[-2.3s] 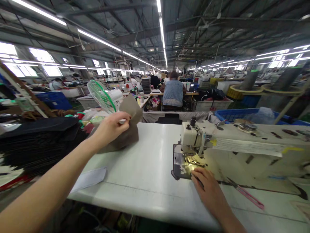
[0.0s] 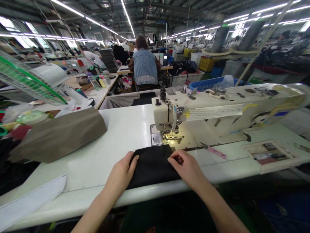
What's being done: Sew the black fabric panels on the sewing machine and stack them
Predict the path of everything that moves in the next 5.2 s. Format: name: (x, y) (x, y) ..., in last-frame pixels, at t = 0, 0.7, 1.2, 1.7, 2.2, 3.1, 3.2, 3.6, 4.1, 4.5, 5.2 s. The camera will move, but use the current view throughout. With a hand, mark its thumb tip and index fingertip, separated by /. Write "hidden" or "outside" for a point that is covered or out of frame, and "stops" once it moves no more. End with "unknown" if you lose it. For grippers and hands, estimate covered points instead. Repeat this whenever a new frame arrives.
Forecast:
black and olive fabric panel: (153, 166) (153, 167) (153, 167) (153, 168) (154, 169) (154, 171) (152, 170) (147, 155) (145, 154) (145, 152) (143, 138)
left hand: (137, 157)/(136, 161) (137, 159)/(134, 164) (137, 159)/(134, 165) (132, 157)/(131, 163) (131, 160)/(131, 165) (155, 169)/(154, 153) (158, 169)/(159, 152) (160, 159)/(160, 142) (159, 159)/(160, 142) (159, 164)/(165, 150) (157, 157)/(164, 148)
right hand: (171, 158)/(170, 159) (174, 158)/(169, 157) (175, 159)/(169, 158) (175, 160)/(170, 161) (174, 161)/(171, 162) (174, 169)/(168, 157) (174, 168)/(168, 156) (166, 152)/(162, 145) (167, 152)/(162, 146) (169, 158)/(164, 152) (168, 152)/(163, 149)

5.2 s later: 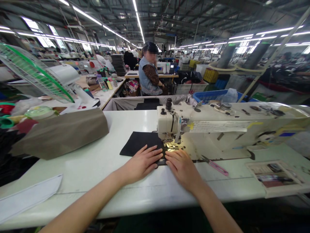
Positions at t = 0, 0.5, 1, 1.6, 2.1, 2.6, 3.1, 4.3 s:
black and olive fabric panel: (145, 144) (145, 136) (145, 136) (139, 138) (146, 165) (146, 165) (146, 162) (145, 138)
left hand: (157, 166)/(164, 156) (156, 151)/(163, 145) (156, 151)/(162, 144) (139, 141)/(143, 136) (141, 169)/(147, 159) (158, 169)/(161, 154) (158, 167)/(163, 152) (157, 153)/(164, 147)
right hand: (168, 161)/(164, 158) (169, 157)/(165, 154) (170, 158)/(166, 155) (173, 163)/(169, 163) (166, 162)/(161, 157) (167, 169)/(163, 159) (166, 167)/(162, 158) (166, 155)/(165, 152)

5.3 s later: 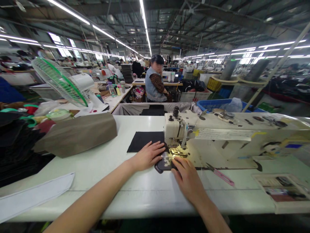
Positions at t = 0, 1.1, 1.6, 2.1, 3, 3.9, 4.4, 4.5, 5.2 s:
black and olive fabric panel: (80, 134) (80, 134) (78, 134) (71, 133) (157, 201) (160, 176) (159, 182) stops
left hand: (162, 158)/(166, 151) (105, 140)/(105, 138) (101, 135)/(103, 137) (81, 124)/(82, 127) (129, 214)/(145, 197) (144, 168)/(142, 172) (144, 170)/(139, 175) stops
right hand: (174, 169)/(172, 161) (173, 173)/(172, 163) (173, 172)/(171, 163) (173, 175)/(172, 164) (184, 215)/(171, 209) (178, 172)/(176, 170) (180, 178)/(176, 177) (180, 178)/(176, 178) (182, 179)/(176, 176)

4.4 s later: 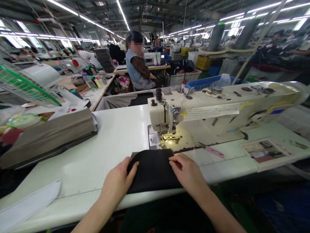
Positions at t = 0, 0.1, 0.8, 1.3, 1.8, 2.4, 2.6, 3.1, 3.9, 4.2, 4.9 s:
black and olive fabric panel: (153, 170) (153, 170) (154, 170) (154, 170) (151, 175) (151, 175) (151, 175) (149, 180) (144, 156) (143, 154) (141, 145)
left hand: (136, 163)/(132, 168) (136, 162)/(132, 168) (136, 161)/(133, 167) (137, 162)/(134, 166) (131, 160)/(129, 167) (133, 162)/(139, 155) (145, 167)/(151, 156) (157, 176)/(160, 158) unknown
right hand: (173, 162)/(169, 162) (173, 162)/(169, 163) (175, 163)/(169, 161) (175, 163)/(170, 162) (174, 165)/(170, 166) (174, 166)/(163, 162) (165, 166)/(159, 157) (167, 172)/(164, 161) (163, 155)/(159, 148) (163, 154)/(160, 147) (167, 161)/(162, 157)

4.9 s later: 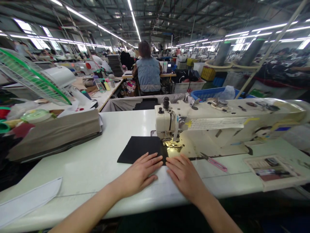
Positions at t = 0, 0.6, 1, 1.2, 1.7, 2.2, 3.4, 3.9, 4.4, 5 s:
black and olive fabric panel: (144, 150) (143, 136) (143, 136) (142, 136) (142, 134) (144, 162) (146, 160) (144, 156) (143, 139) (143, 136)
left hand: (157, 178)/(165, 164) (157, 153)/(162, 145) (157, 153)/(162, 145) (157, 151)/(157, 139) (135, 137)/(138, 134) (136, 167)/(142, 159) (158, 165)/(162, 149) (157, 182)/(168, 169) (156, 154)/(163, 147) (156, 151)/(162, 144)
right hand: (168, 169)/(164, 165) (166, 155)/(164, 152) (168, 162)/(165, 156) (169, 162)/(166, 156) (172, 162)/(170, 159) (164, 164)/(161, 155) (165, 166)/(163, 157) (170, 178)/(166, 170) (165, 154)/(164, 152) (167, 162)/(165, 155)

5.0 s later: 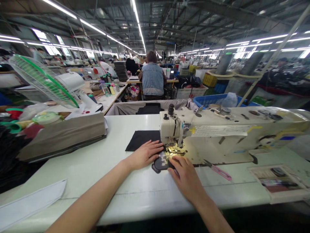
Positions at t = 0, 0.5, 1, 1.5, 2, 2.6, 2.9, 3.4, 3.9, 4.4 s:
black and olive fabric panel: (147, 140) (141, 146) hidden hidden hidden hidden hidden hidden hidden hidden
black and olive fabric panel: (65, 133) (65, 133) (65, 133) (65, 133) (64, 137) (143, 170) (146, 192) (149, 169) (152, 178) (151, 177)
left hand: (159, 156)/(166, 149) (153, 161)/(158, 153) (125, 142)/(127, 132) (96, 138)/(97, 135) (92, 133)/(94, 135) (146, 203)/(158, 202) outside (129, 160)/(133, 163) (135, 169)/(133, 171) (135, 167)/(133, 170)
right hand: (171, 168)/(168, 160) (171, 169)/(168, 161) (169, 174)/(169, 163) (169, 175)/(169, 164) (169, 175)/(169, 164) (162, 207)/(157, 175) (182, 213)/(168, 179) (164, 173)/(163, 165) (173, 170)/(169, 166) (171, 168)/(166, 165)

